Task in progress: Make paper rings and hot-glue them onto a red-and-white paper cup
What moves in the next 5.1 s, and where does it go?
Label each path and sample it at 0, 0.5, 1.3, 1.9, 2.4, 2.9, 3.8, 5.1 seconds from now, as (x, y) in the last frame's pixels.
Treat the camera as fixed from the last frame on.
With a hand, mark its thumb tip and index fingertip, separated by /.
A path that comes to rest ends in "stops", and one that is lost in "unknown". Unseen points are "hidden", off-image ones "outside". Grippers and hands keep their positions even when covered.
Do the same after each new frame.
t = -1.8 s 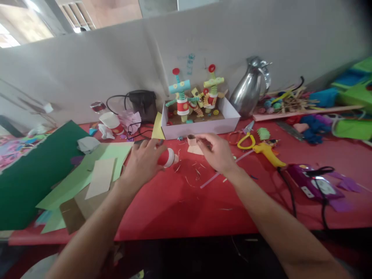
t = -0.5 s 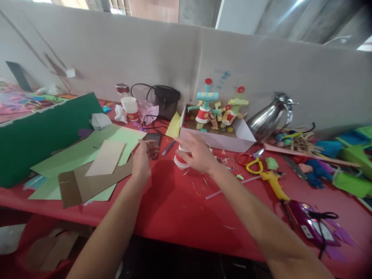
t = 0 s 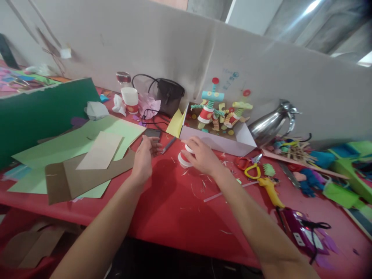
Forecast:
red-and-white paper cup: (186, 157) (190, 152) (191, 141) stops
brown cardboard piece: (81, 177) (81, 177) (81, 177) (83, 169) (81, 182) (104, 201) (88, 135) (102, 130)
light green paper sheet: (70, 145) (70, 145) (70, 145) (70, 145) (70, 145) (70, 145) (70, 145) (83, 179)
left hand: (144, 132)/(159, 140) (176, 150)/(167, 136) (194, 153)/(185, 135) (110, 173)/(111, 165) (33, 190)/(23, 178) (41, 201)/(61, 201) (85, 150)/(73, 143) (114, 194)/(121, 183)
right hand: (183, 151)/(179, 142) (237, 146)/(227, 141) (238, 155)/(229, 156) (229, 168)/(223, 165) (201, 193)/(196, 191) (200, 195)/(194, 194) (200, 193)/(195, 191) unknown

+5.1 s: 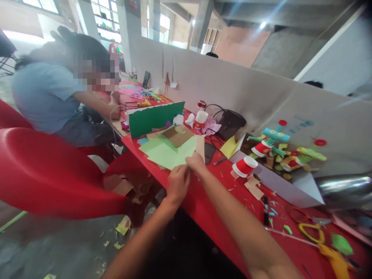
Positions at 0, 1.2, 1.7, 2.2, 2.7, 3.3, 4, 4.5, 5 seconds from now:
light green paper sheet: (174, 155) (209, 225) (211, 213) (224, 223) (230, 220) (237, 214) (234, 211) (237, 212) (239, 212)
left hand: (186, 172)/(191, 167) (193, 226)/(184, 211) (199, 223)/(188, 206) (212, 230)/(199, 211) (196, 223)/(185, 201) (212, 186)/(205, 188) (212, 184)/(206, 178) (229, 206)/(235, 207) (240, 221)/(247, 213)

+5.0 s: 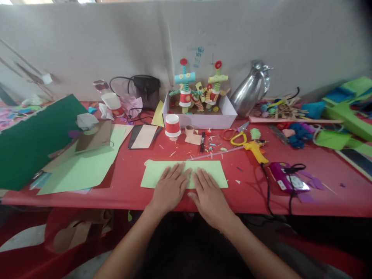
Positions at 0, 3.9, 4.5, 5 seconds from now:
beige rectangular card: (144, 136) (142, 136) (98, 131) (87, 146)
light green paper sheet: (185, 174) (190, 179) stops
left hand: (185, 182)/(190, 169) (133, 150)/(137, 142) (83, 142)/(82, 141) (94, 157)/(99, 156)

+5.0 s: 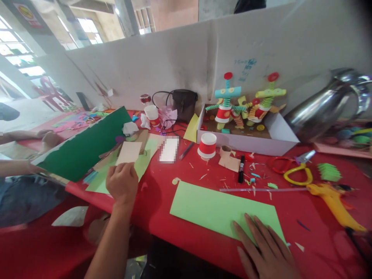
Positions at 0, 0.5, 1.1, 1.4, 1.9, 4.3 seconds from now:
beige rectangular card: (128, 153) (135, 158) stops
light green paper sheet: (226, 214) (194, 214) (188, 218) (190, 219) (195, 227) (285, 190)
left hand: (132, 166)/(136, 164) (165, 169)/(167, 167) (173, 223)/(180, 206) (172, 223)/(181, 203) (151, 216)/(146, 197) (208, 206)/(206, 197)
right hand: (245, 247)/(234, 222) (224, 238)/(206, 221) (224, 214)/(225, 201) (230, 207)/(237, 204) (243, 211)/(252, 207) (307, 249)/(282, 220)

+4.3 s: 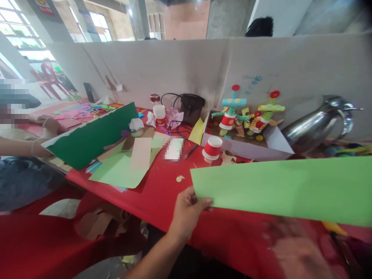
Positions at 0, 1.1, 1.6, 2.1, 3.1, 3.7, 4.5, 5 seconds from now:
light green paper sheet: (285, 189) (290, 212) (262, 210) (251, 241) (197, 192) (215, 204) (171, 141) (174, 145)
red-and-yellow scissors: (291, 176) (291, 176) (291, 176) (291, 176) (295, 166) (337, 181) (263, 249) (247, 234)
left hand: (215, 199)/(212, 192) (223, 213)/(219, 212) (201, 217)/(200, 211) (231, 234)/(219, 244) (203, 197)/(196, 190) (210, 206)/(208, 196) (173, 141)/(165, 137) (176, 145)/(168, 140)
right hand: (302, 240)/(279, 218) (263, 221)/(258, 215) (333, 234)/(335, 235) (295, 222)/(295, 217) (275, 164)/(282, 163) (314, 173)/(322, 176) outside/(253, 272) (310, 262)/(239, 259)

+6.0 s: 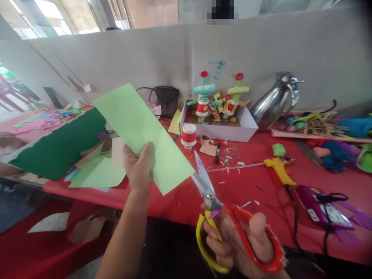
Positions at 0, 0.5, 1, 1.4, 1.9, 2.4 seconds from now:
light green paper sheet: (144, 137) (139, 136) (141, 146) (142, 148) (139, 149) (137, 148)
red-and-yellow scissors: (213, 204) (213, 206) (215, 213) (200, 216) (196, 218) (196, 218)
left hand: (151, 142)/(140, 135) (151, 145)/(137, 140) (141, 144)/(131, 141) (141, 146)/(132, 142) (139, 147)/(129, 145) (137, 146)/(126, 146)
right hand: (262, 213)/(209, 215) (266, 219)/(219, 236) (264, 227)/(231, 256) (248, 222)/(209, 253) (238, 221)/(204, 256) (237, 220)/(203, 256)

